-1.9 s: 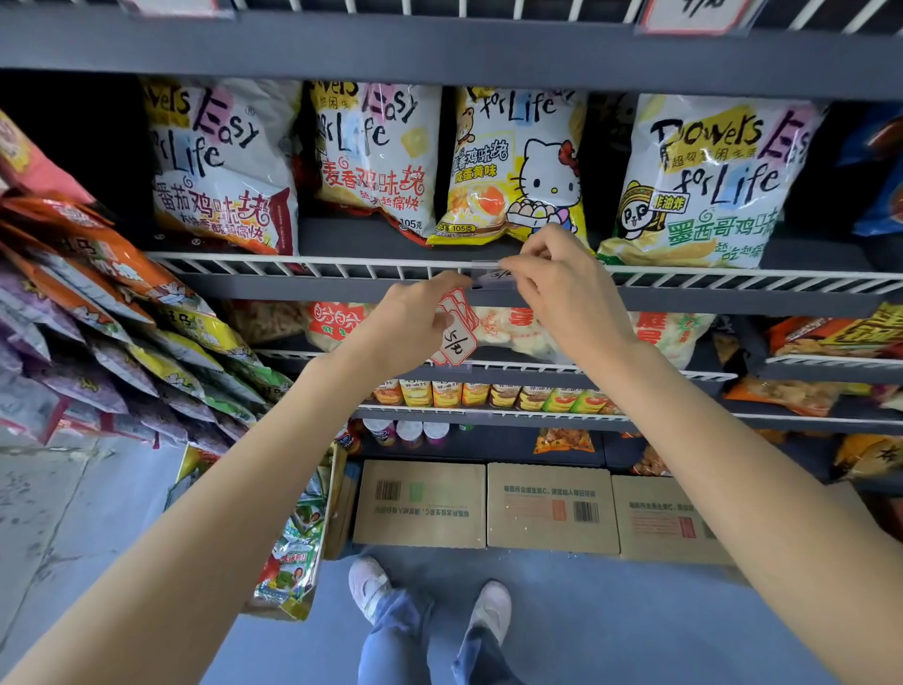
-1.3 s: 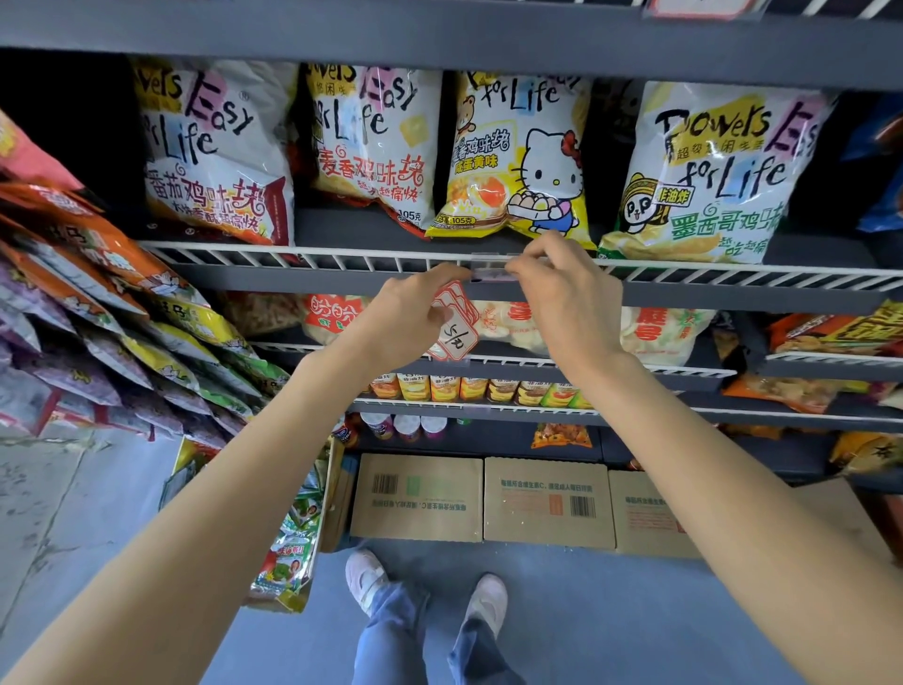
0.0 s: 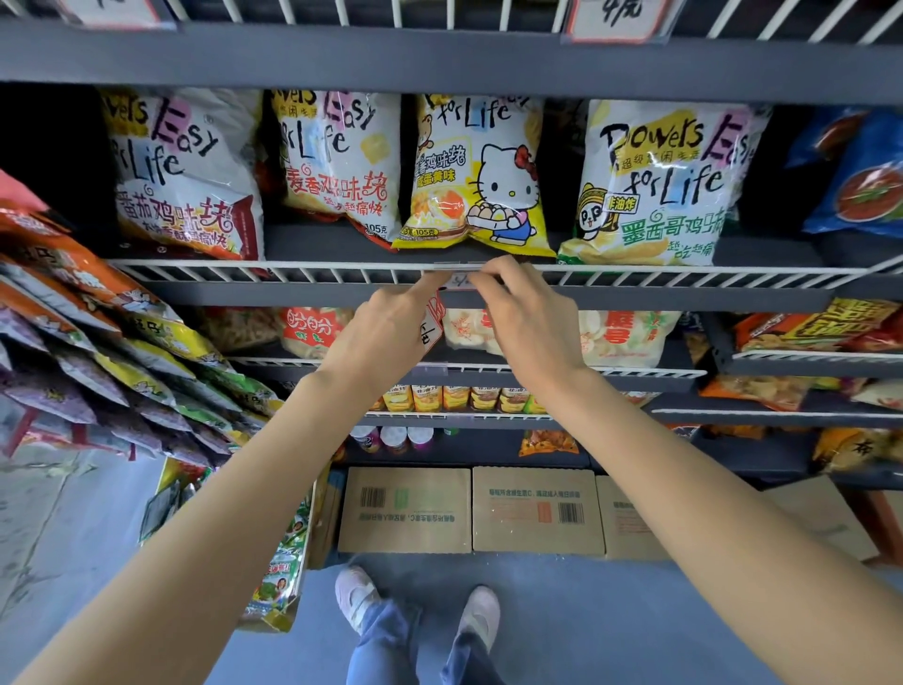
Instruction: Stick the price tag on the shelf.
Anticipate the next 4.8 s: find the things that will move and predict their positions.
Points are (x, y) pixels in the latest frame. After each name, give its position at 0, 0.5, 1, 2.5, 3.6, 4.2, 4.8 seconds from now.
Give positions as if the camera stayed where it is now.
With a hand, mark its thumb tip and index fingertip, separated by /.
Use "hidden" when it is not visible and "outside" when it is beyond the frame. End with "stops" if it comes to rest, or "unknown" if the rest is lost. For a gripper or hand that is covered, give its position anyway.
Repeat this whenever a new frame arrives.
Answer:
stack of red-bordered price tags: (432, 323) (435, 329) (428, 310) outside outside outside outside
left hand: (416, 314)/(446, 256) (418, 307)/(447, 258) (413, 297)/(415, 259) outside outside outside outside
right hand: (502, 317)/(484, 282) (506, 336)/(486, 285) (490, 309)/(474, 263) outside outside outside outside

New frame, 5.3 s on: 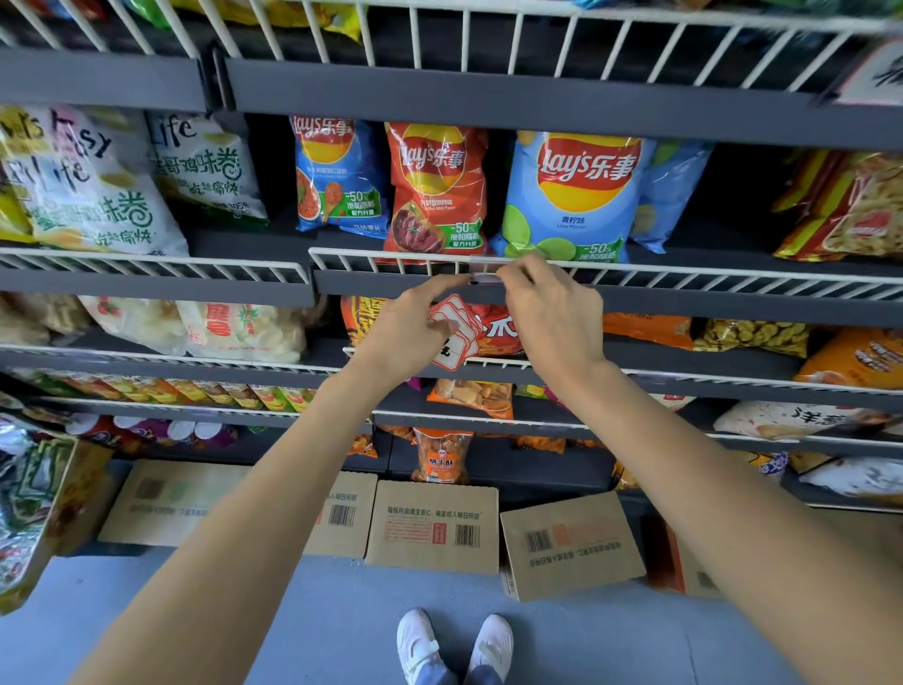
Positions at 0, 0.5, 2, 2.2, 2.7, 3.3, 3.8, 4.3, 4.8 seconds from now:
stack of red-bordered price tags: (454, 332) (456, 328) (454, 287) (498, 275) (873, 327) outside outside outside outside
left hand: (448, 317)/(466, 267) (451, 311)/(464, 256) (449, 271)/(439, 243) (494, 259)/(490, 246) (877, 314)/(874, 310) outside outside outside outside
right hand: (524, 306)/(515, 284) (514, 303)/(517, 280) (506, 261)/(501, 246) (528, 258)/(528, 256) (881, 324)/outside outside outside outside outside

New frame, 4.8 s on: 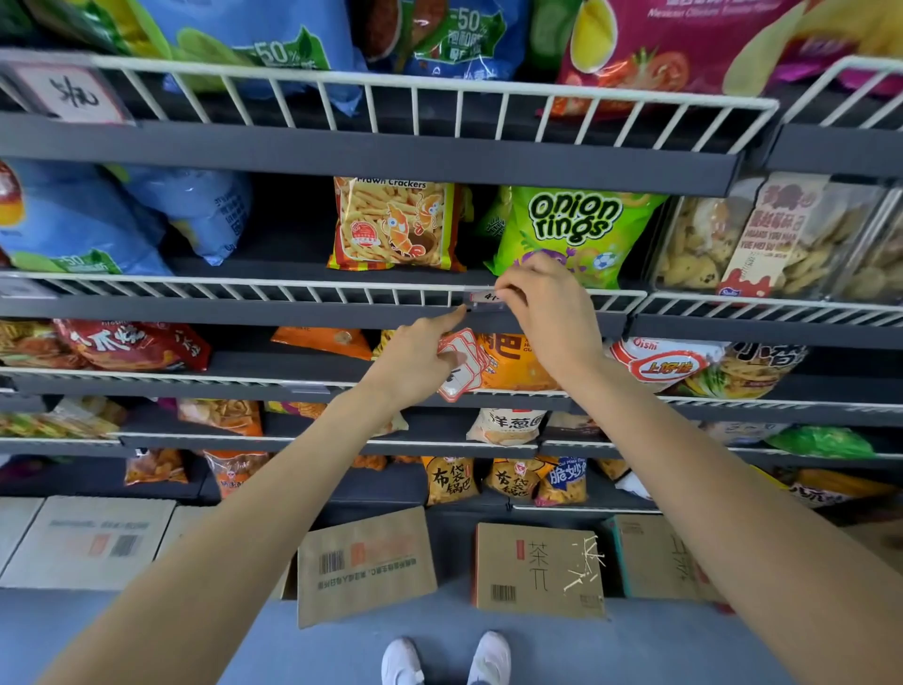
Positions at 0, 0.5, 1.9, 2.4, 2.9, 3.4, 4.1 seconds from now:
stack of red-bordered price tags: (461, 363) (459, 360) (432, 316) (435, 304) (572, 304) (854, 329) outside
10 yuan price tag: hidden hidden hidden hidden hidden (870, 341) outside
left hand: (462, 353)/(465, 299) (460, 346)/(465, 294) (428, 300)/(426, 277) (432, 289)/(439, 278) (574, 293)/(586, 282) (865, 323)/(873, 312) outside
right hand: (502, 283)/(499, 283) (520, 326)/(505, 298) (520, 353)/(505, 305) (497, 337)/(494, 286) (576, 309)/(607, 316) (879, 329)/(866, 343) outside

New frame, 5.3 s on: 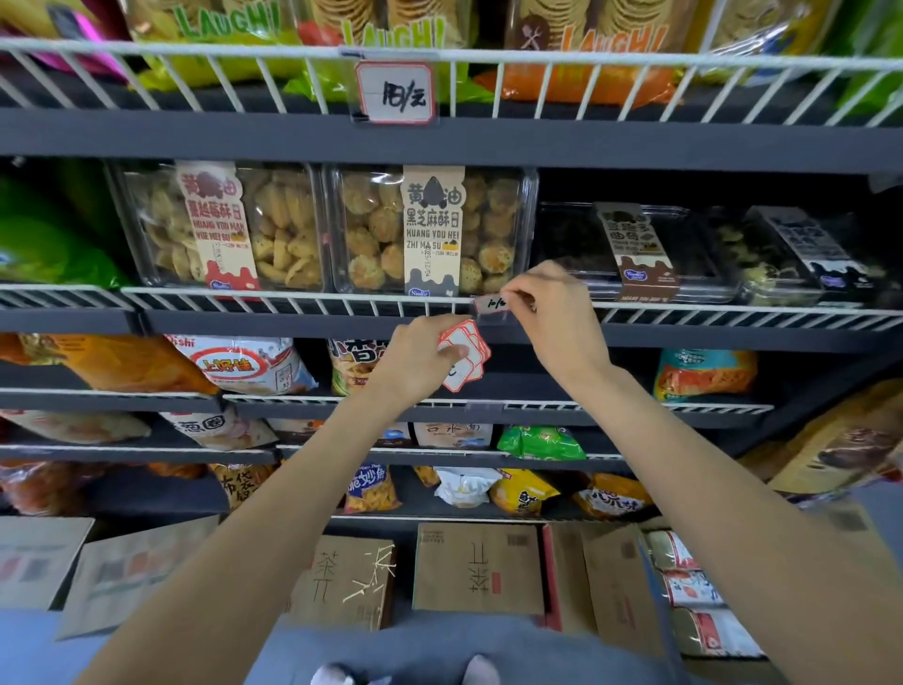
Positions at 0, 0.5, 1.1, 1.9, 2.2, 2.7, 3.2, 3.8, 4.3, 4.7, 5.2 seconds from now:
stack of red-bordered price tags: (464, 353) (463, 351) (463, 350) (452, 329) (447, 318) (439, 320) (451, 332) (410, 351) (344, 392) (353, 432) (462, 438)
8 yuan price tag: hidden hidden hidden (445, 344) (446, 330) (440, 334) (450, 351) (413, 370) (351, 414) (389, 446) (491, 415)
left hand: (463, 342)/(467, 310) (461, 338)/(464, 306) (464, 338)/(466, 307) (457, 322)/(464, 308) (448, 308)/(452, 294) (441, 313)/(445, 296) (448, 321)/(463, 308) (387, 341)/(412, 331) (332, 383)/(350, 371) (347, 432)/(358, 426) (452, 438)/(458, 428)
right hand: (511, 294)/(504, 296) (510, 303)/(509, 304) (546, 354)/(516, 327) (534, 344)/(516, 328) (526, 349)/(510, 324) (499, 329)/(492, 307) (452, 330)/(465, 323) (417, 347)/(435, 367) (356, 394)/(362, 410) (399, 434)/(397, 439) (505, 414)/(498, 415)

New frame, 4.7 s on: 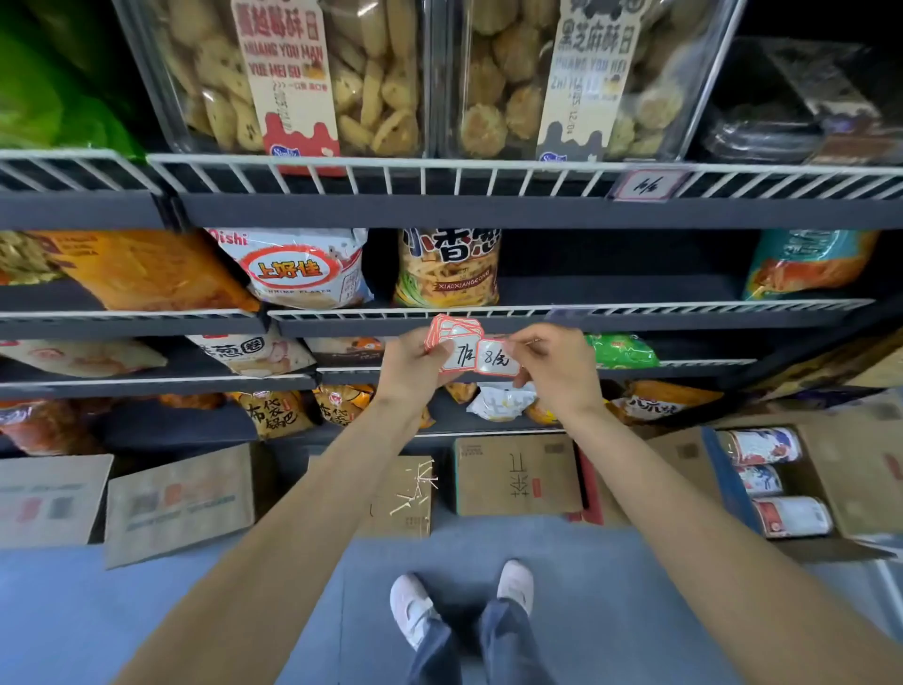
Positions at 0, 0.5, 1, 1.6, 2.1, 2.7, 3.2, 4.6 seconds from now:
stack of red-bordered price tags: (454, 343) (551, 348) (568, 346) (556, 353) (556, 355) (559, 351) (563, 345) (336, 375)
8 yuan price tag: (497, 357) (597, 324) (610, 314) (583, 321) (578, 321) (578, 322) (582, 324) (527, 340)
left hand: (447, 344)/(459, 337) (542, 348)/(543, 338) (560, 344)/(547, 310) (551, 346)/(545, 310) (549, 348)/(544, 312) (552, 347)/(542, 308) (556, 341)/(547, 304) (333, 369)/(342, 360)
right hand: (508, 343)/(505, 350) (606, 319)/(598, 320) (608, 309)/(601, 299) (581, 319)/(583, 315) (605, 347)/(584, 323) (598, 346)/(585, 323) (594, 343)/(586, 318) (364, 371)/(361, 368)

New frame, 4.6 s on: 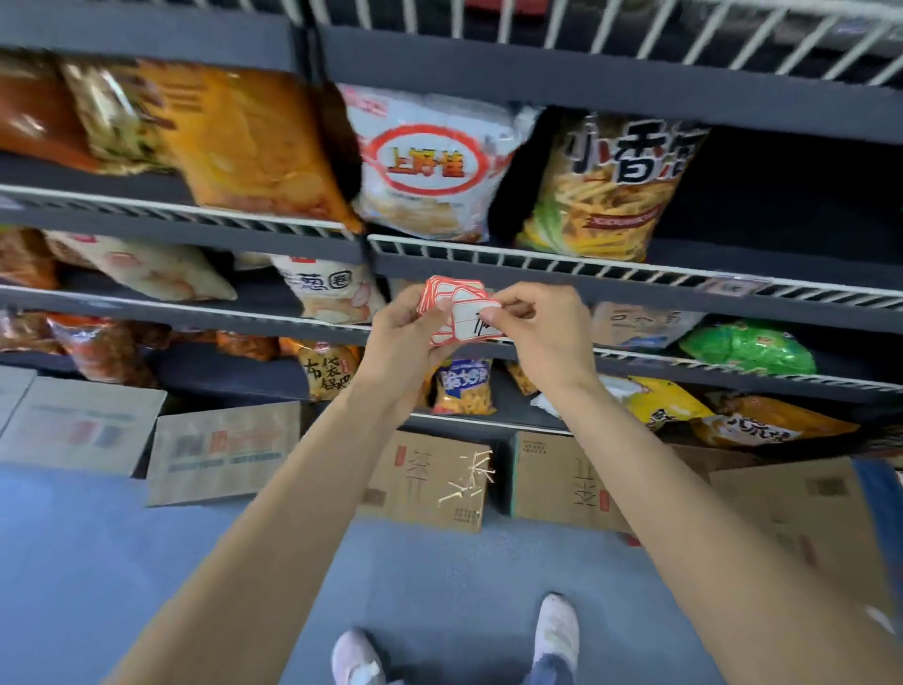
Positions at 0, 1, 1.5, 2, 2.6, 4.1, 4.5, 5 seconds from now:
stack of red-bordered price tags: (449, 309) (15, 232) outside outside outside outside hidden hidden
7 yuan price tag: (477, 319) (55, 216) outside outside outside outside outside outside
left hand: (447, 300)/(459, 291) outside/(10, 222) outside outside outside outside outside outside
right hand: (483, 309)/(479, 306) (70, 207)/(61, 195) outside outside outside outside outside outside

